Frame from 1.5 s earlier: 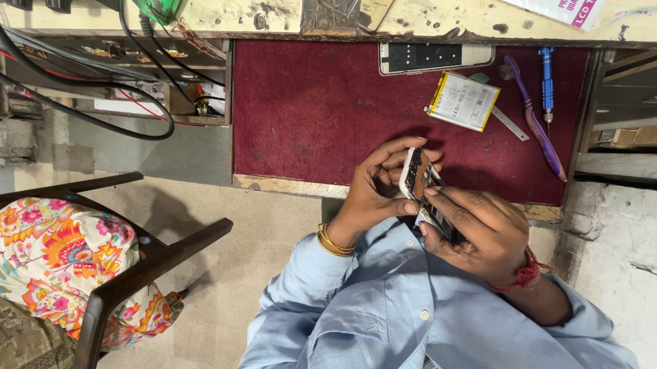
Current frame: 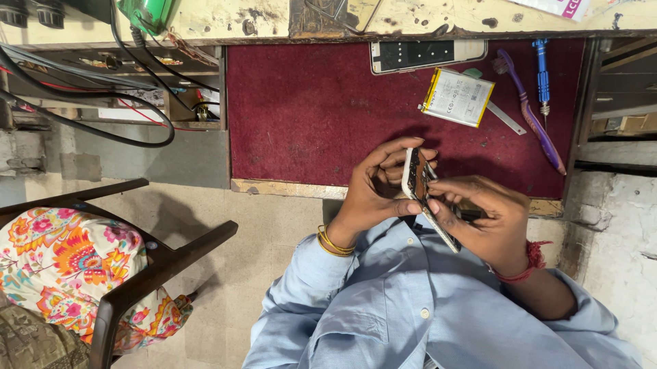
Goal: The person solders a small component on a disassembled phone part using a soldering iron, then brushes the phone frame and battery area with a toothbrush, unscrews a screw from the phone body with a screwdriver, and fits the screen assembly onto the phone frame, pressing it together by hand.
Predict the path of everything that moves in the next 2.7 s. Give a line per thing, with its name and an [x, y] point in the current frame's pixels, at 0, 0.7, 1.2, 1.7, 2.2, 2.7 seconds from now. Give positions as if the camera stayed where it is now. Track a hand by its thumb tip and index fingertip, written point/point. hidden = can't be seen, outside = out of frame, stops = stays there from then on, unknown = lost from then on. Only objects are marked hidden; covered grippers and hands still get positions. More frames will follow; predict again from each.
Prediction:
right hand: [431, 203]/[435, 182] [434, 201]/[441, 186] [433, 204]/[437, 189] [431, 203]/[435, 190] [423, 222]/[434, 194] [424, 219]/[431, 194]

